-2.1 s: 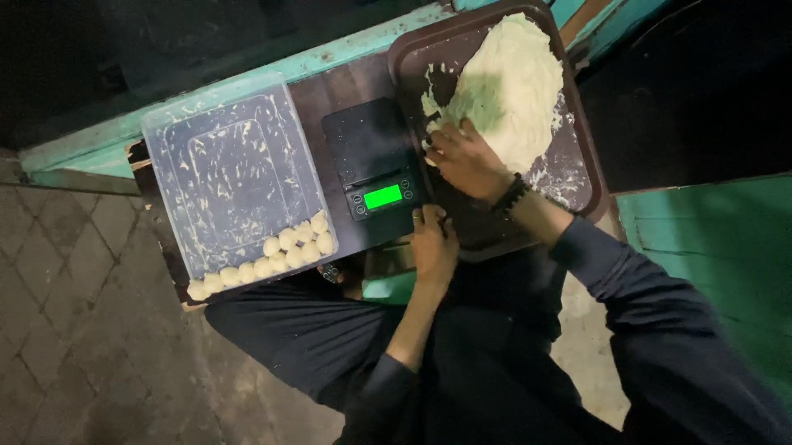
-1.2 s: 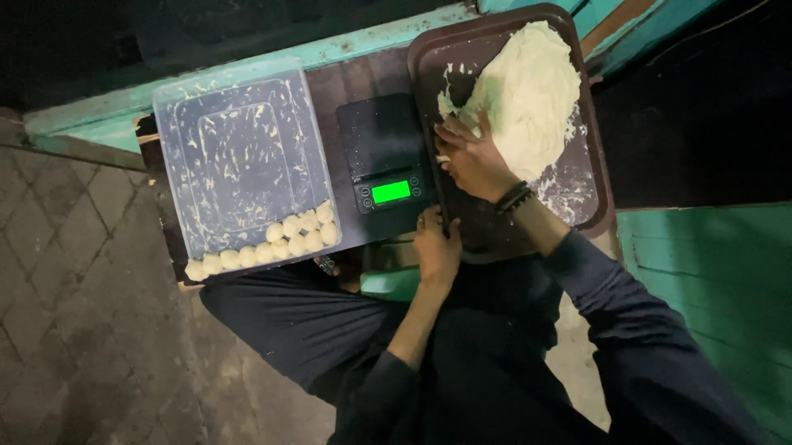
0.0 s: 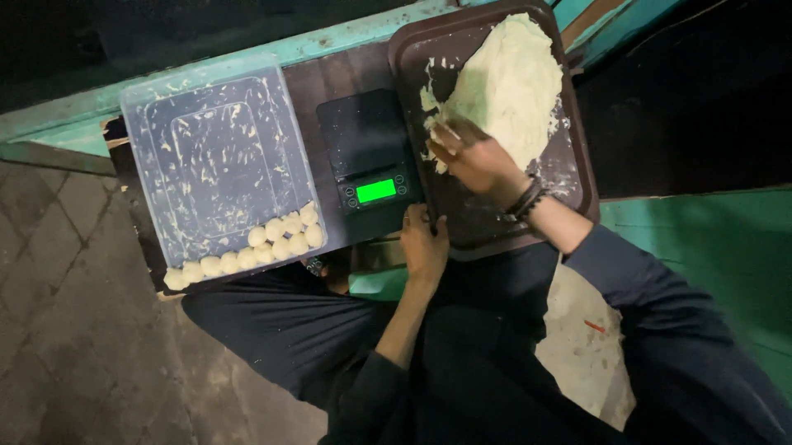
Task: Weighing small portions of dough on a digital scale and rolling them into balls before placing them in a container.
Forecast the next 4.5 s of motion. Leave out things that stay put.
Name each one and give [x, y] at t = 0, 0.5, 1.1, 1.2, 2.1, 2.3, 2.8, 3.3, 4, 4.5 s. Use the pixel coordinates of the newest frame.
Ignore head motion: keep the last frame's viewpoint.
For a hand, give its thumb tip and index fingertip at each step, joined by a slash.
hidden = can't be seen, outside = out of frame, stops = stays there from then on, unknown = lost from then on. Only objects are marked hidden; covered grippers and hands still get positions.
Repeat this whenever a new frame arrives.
small dough portion: hidden hidden [558, 95] [506, 115] [346, 130] [367, 127] [368, 135] [360, 137] [360, 137] hidden
left hand: [443, 219]/[426, 209] [439, 220]/[422, 210] [447, 223]/[423, 213] [443, 212]/[428, 207] [353, 144]/[349, 120] [360, 141]/[359, 111] [364, 144]/[368, 136] [296, 143]/[288, 112] [308, 238]/[291, 229] [335, 195]/[316, 178]
right hand: [442, 157]/[430, 140] [468, 162]/[461, 157] [541, 149]/[557, 43] [523, 203]/[515, 54] [415, 149]/[410, 80] [444, 152]/[443, 103] [475, 142]/[479, 107] [514, 128]/[504, 115] [477, 138]/[482, 117] [353, 164]/[339, 146]

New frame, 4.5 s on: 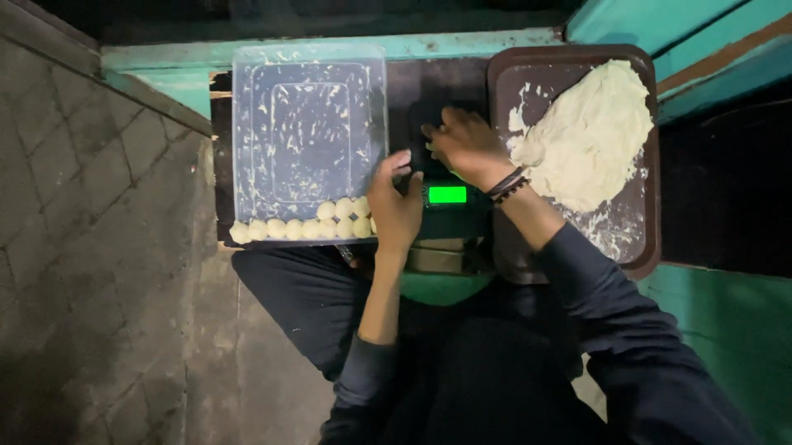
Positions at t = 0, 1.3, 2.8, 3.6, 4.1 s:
left hand: [420, 176]/[409, 155] [448, 131]/[450, 143] [445, 129]/[444, 117] [389, 177]/[384, 165] [391, 178]/[387, 169]
right hand: [436, 154]/[428, 134] [468, 119]/[460, 116] [579, 157]/[578, 153] [601, 162]/[612, 140] [603, 158]/[599, 129]

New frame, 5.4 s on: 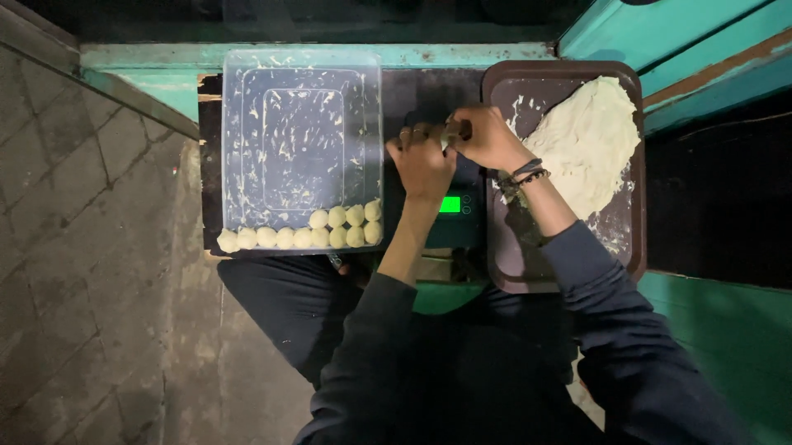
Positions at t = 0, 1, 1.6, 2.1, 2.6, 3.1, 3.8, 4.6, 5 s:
small dough portion: [445, 140] [447, 137] [451, 135] [455, 134] [455, 134] [455, 134] [455, 134] [438, 143] [415, 211]
left hand: [449, 150]/[443, 134] [445, 143]/[448, 134] [468, 140]/[448, 126] [405, 168]/[399, 160] [391, 214]/[389, 205] [389, 212]/[390, 205] [389, 216]/[390, 210] [384, 210]/[387, 196] [380, 175]/[415, 166]
right hand: [461, 130]/[455, 133] [461, 124]/[452, 128] [499, 123]/[492, 104] [554, 165]/[582, 108] [568, 162]/[569, 159] [589, 182]/[579, 158] [550, 145]/[548, 128] [442, 157]/[445, 139] [425, 245]/[421, 163]

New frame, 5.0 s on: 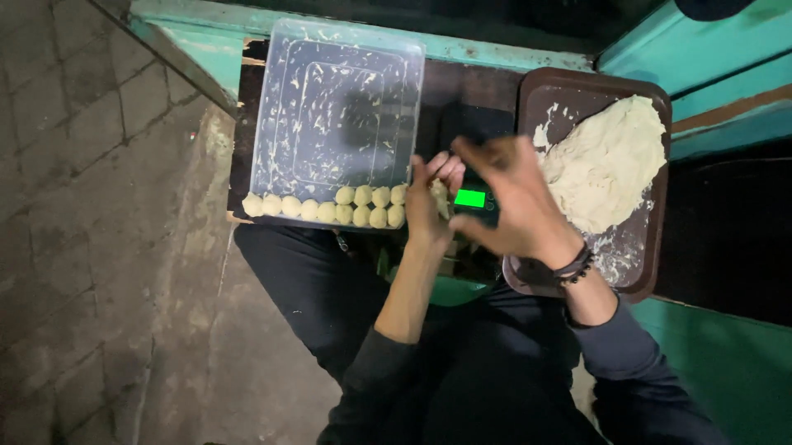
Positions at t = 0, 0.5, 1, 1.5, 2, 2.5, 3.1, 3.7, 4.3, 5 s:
small dough portion: [439, 198] [456, 225] [464, 220] [471, 215] [478, 211] [490, 175] [504, 133] [504, 133] [483, 139] [462, 125]
left hand: [411, 158]/[444, 155] [394, 181]/[463, 138] [419, 196]/[481, 172] [433, 178]/[497, 151] [411, 160]/[492, 130] [486, 71]/[483, 96] [480, 101]/[483, 92] [421, 194]/[429, 188] [483, 137]/[486, 110] [466, 129]/[460, 118]
right hand: [452, 228]/[460, 147] [420, 297]/[420, 201] [469, 180]/[508, 122] [420, 297]/[431, 198] [501, 206]/[518, 157] [619, 192]/[618, 155] [595, 192]/[608, 186] [634, 179]/[641, 158] [597, 182]/[599, 180] [607, 188]/[611, 176]

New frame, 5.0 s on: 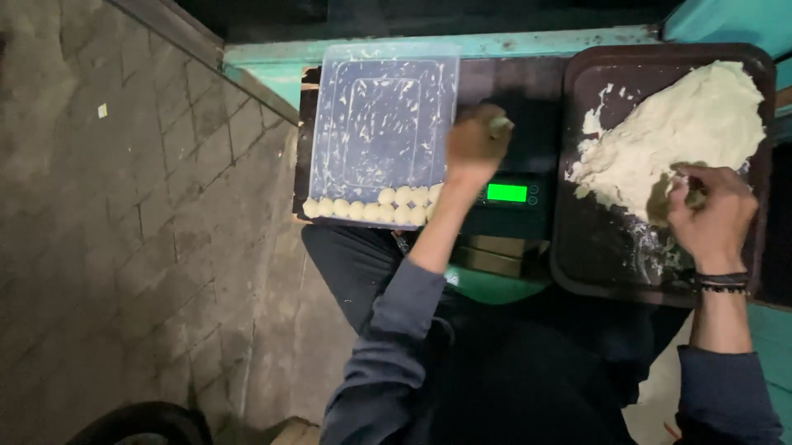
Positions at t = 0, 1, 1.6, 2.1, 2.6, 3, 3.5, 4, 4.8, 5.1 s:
small dough portion: [500, 126] [365, 193] [377, 189] stops
small dough portion: hidden hidden hidden hidden [694, 177] [670, 183] [661, 178] [665, 201] [564, 173] [534, 131]
left hand: [505, 130]/[499, 118] [363, 197]/[365, 178] [516, 266]/[529, 233] [570, 244]/[566, 236] [571, 244]/[565, 236] [585, 233]/[565, 219] [566, 249]/[565, 235] [582, 203]/[592, 200] [591, 182]/[573, 163] [520, 140]/[534, 114]
right hand: [679, 183]/[687, 169] [703, 177]/[707, 156] [613, 205]/[607, 167] [626, 189]/[620, 179] [709, 177]/[713, 155] [654, 198]/[685, 127] [661, 184]/[656, 170] [663, 224]/[711, 130] [688, 195]/[736, 141] [691, 196]/[686, 191]

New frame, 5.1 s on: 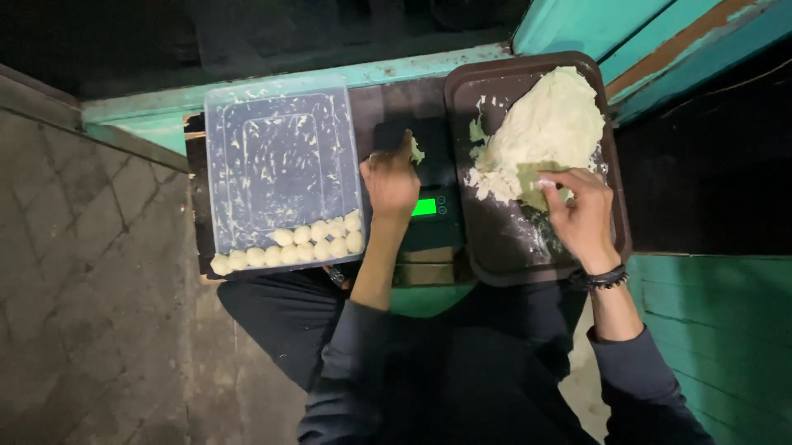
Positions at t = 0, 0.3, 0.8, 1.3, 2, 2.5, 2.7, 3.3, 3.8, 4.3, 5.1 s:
tiny pinch of dough: hidden hidden hidden hidden [552, 155] [441, 219] [442, 215] hidden hidden hidden hidden
left hand: [402, 163]/[408, 138] [415, 155]/[411, 147] [414, 150]/[413, 142] [385, 211]/[386, 203] [388, 232]/[386, 225] [454, 226]/[447, 214] [435, 219]/[436, 214] [403, 166]/[414, 162] [419, 155]/[410, 132] [379, 203]/[382, 201] [443, 224]/[446, 220]
right hand: [543, 184]/[538, 181] [524, 193]/[532, 178] [538, 186]/[534, 180] [490, 188]/[484, 179] [550, 166]/[550, 138] [470, 240]/[451, 183] [466, 238]/[455, 186] [510, 197]/[514, 175] [521, 192]/[521, 180] [518, 191]/[510, 177] [486, 210]/[457, 186]

